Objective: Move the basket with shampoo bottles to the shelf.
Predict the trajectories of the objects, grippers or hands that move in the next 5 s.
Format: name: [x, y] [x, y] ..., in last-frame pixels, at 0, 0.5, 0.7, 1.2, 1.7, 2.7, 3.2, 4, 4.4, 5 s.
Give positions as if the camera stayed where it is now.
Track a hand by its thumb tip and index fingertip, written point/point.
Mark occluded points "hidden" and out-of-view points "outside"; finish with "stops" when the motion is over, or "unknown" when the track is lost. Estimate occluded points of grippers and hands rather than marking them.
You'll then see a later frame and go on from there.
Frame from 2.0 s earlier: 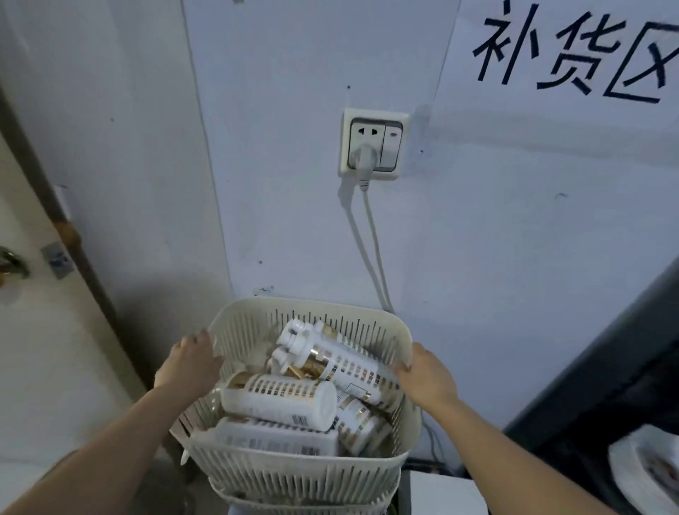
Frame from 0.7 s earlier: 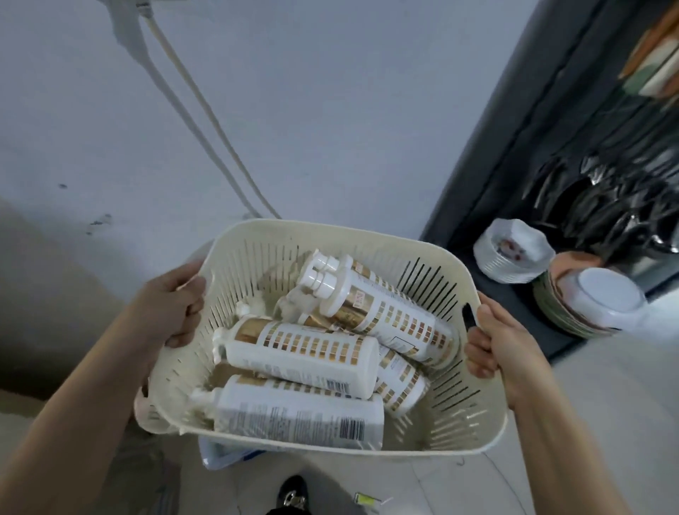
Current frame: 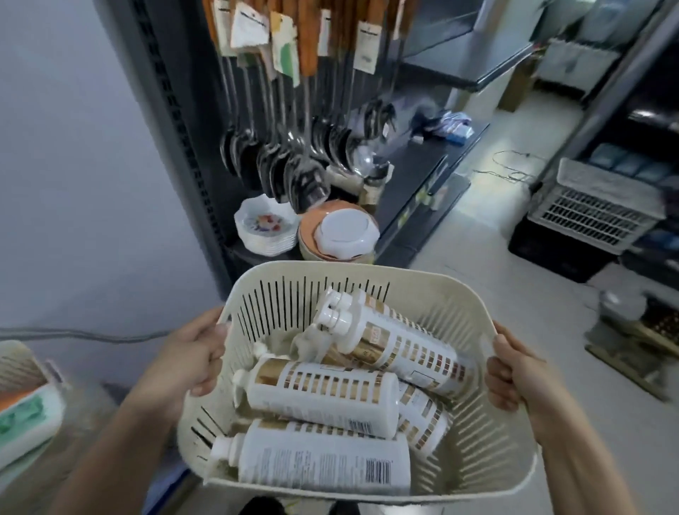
cream basket of white-and-gold bottles: [355, 384] [495, 358] [521, 326] [589, 253] [653, 216] outside outside [674, 159] stops
left hand: [224, 323]/[238, 303] [400, 269]/[415, 250] [441, 250]/[452, 235] [529, 196]/[543, 185] [593, 170]/[597, 165] [641, 130]/[642, 129] [650, 125]/[650, 128] [666, 136]/[660, 142] [676, 143]/[670, 147] [672, 145]/[668, 141]
right hand: [492, 337]/[480, 318] [634, 371]/[621, 352] [652, 346]/[641, 335] outside outside outside outside outside outside outside

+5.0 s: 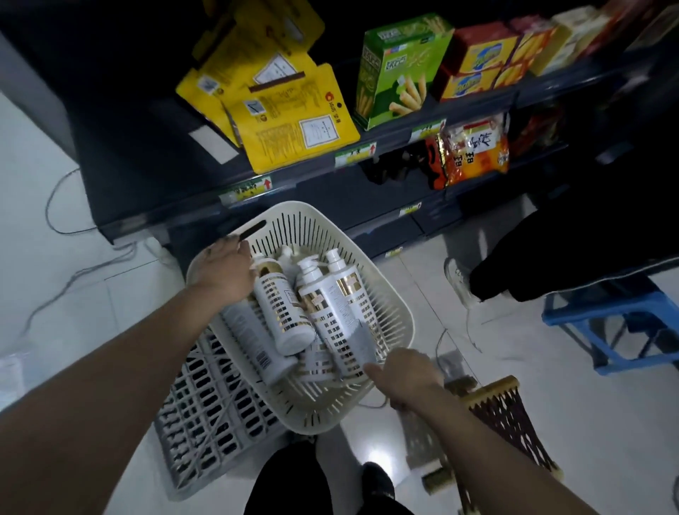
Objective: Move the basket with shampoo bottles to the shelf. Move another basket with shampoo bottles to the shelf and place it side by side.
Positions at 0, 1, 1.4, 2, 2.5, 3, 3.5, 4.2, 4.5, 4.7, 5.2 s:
left hand: [256, 267]/[241, 242] outside unknown
right hand: [365, 358]/[390, 378] outside unknown

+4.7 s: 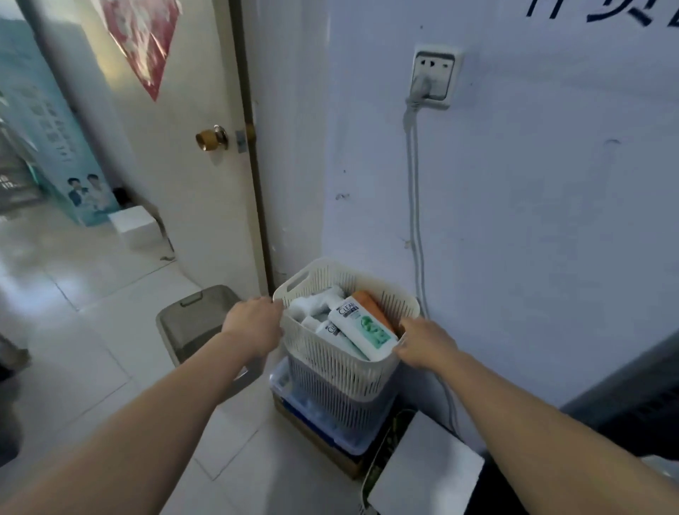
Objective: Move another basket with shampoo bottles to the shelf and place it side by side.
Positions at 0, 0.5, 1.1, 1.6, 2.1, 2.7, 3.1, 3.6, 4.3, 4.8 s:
cream basket of Clear and orange bottles: [345, 327] [345, 327] [340, 322] [342, 325] [343, 341] [393, 510] outside outside hidden hidden
left hand: [284, 323]/[280, 310] [300, 286]/[295, 280] [304, 284]/[299, 275] [306, 271]/[306, 281] [319, 273]/[318, 283] [388, 369]/[386, 384] outside outside unknown
right hand: [396, 346]/[402, 334] [390, 322]/[402, 324] [401, 327]/[401, 338] [418, 325]/[408, 338] [430, 368]/[409, 375] outside unknown

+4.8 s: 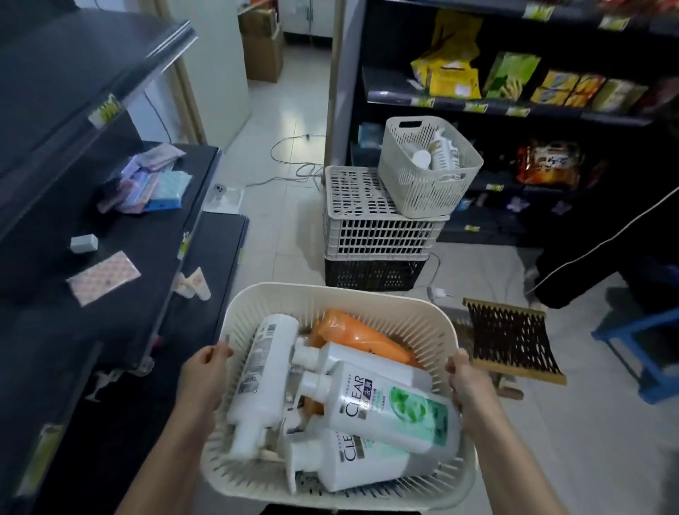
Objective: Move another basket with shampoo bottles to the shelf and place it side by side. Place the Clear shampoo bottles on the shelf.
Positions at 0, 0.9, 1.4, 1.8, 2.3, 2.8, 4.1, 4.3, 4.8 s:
cream basket of Clear and orange bottles: [339, 396] [358, 180] [356, 149] [358, 150] [358, 151] [367, 150] stops
white-and-green Clear shampoo bottle: [386, 410] [386, 410] [386, 410] [386, 410] [386, 410] [386, 410] [357, 153] stops
white-and-green Clear shampoo bottle: [369, 363] [369, 363] [369, 363] [369, 363] [369, 363] [369, 363] [371, 163] stops
left hand: [221, 342]/[236, 354] [308, 138]/[312, 148] [345, 112]/[342, 120] [356, 117]/[354, 125] [357, 120]/[352, 127] [358, 122]/[356, 118] [367, 146]/[342, 139] [360, 147]/[339, 138] [361, 145]/[338, 136]
right hand: [461, 351]/[439, 369] [432, 183]/[416, 192] [406, 178]/[393, 172] [397, 179]/[380, 176] [394, 172]/[384, 176] [383, 148]/[383, 151] [363, 144]/[364, 147] [358, 147]/[366, 152] [363, 151]/[363, 149]

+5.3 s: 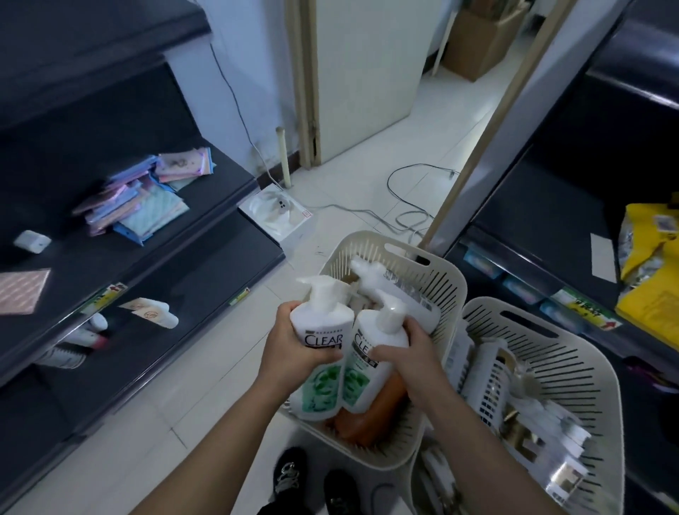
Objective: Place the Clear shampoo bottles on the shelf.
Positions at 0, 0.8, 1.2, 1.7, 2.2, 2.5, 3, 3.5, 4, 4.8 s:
white-and-green Clear shampoo bottle: [319, 354] [154, 441] outside outside outside hidden outside outside outside outside
white-and-green Clear shampoo bottle: [372, 356] [265, 395] [68, 514] outside outside outside outside outside outside outside
left hand: [344, 359]/[311, 312] [146, 491]/[46, 434] outside unknown
right hand: [365, 356]/[380, 318] [217, 446]/[235, 345] outside outside outside outside outside outside outside outside

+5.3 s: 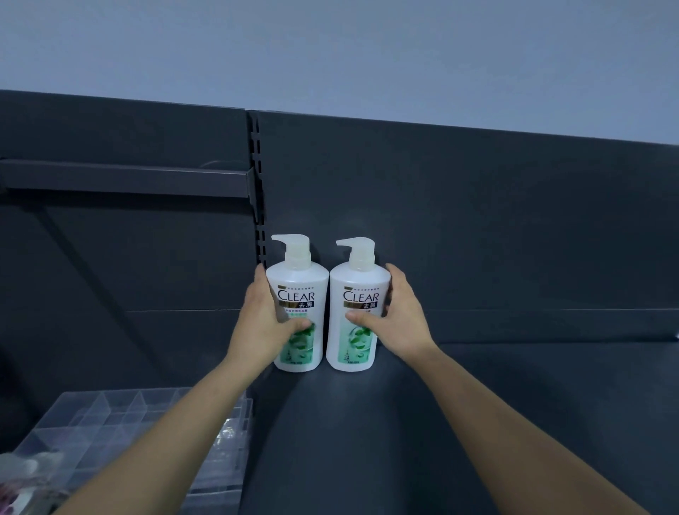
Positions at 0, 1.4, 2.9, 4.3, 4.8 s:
white-and-green Clear shampoo bottle: [297, 310] [406, 401] hidden hidden hidden
left hand: [310, 322]/[278, 269] outside unknown
right hand: [343, 315]/[383, 267] outside unknown

